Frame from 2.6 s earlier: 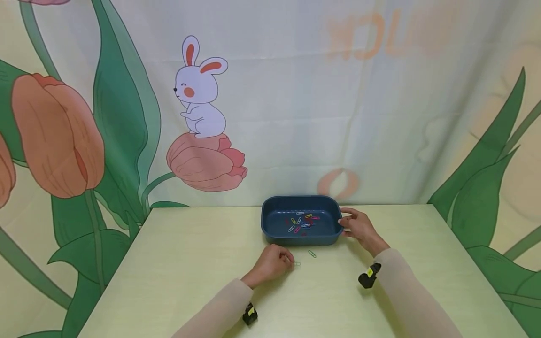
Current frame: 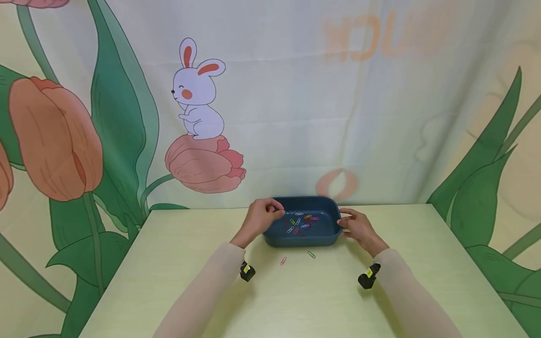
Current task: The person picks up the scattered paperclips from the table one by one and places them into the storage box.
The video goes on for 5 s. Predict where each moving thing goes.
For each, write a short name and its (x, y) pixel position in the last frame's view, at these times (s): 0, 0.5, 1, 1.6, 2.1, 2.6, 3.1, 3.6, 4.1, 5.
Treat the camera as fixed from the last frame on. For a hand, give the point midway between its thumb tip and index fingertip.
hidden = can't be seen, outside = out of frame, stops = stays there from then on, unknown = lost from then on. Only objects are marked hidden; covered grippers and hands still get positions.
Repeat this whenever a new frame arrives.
pink paperclip: (283, 261) (283, 261) (283, 261) (283, 260) (284, 263) (287, 266) (290, 258) (289, 233) (291, 217) (292, 201)
left hand: (277, 206) (276, 222) (279, 242) (278, 250) (278, 251) (277, 255) (280, 248) (278, 226) (282, 211) (284, 201)

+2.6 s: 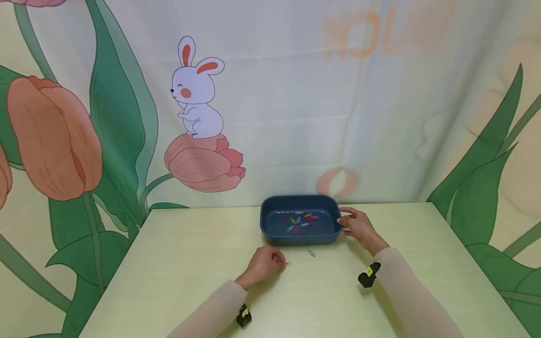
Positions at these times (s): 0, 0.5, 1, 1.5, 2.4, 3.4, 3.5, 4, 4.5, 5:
pink paperclip: (287, 265) (289, 256) (288, 231) (291, 216) (292, 200) hidden hidden hidden hidden hidden
left hand: (277, 253) (280, 247) (278, 225) (282, 210) (283, 200) (289, 198) (290, 198) (296, 208) (301, 225) (303, 239)

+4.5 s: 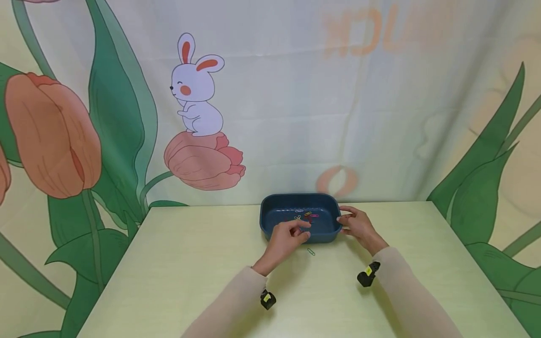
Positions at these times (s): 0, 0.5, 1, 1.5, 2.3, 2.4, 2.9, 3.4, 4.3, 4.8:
green paperclip: (311, 252) (311, 252) (311, 252) (310, 251) (313, 259) (313, 258) (312, 241) (301, 223) (293, 211) hidden
left hand: (300, 224) (302, 237) (302, 242) (301, 242) (299, 247) (299, 245) (298, 233) (289, 219) (282, 206) (280, 203)

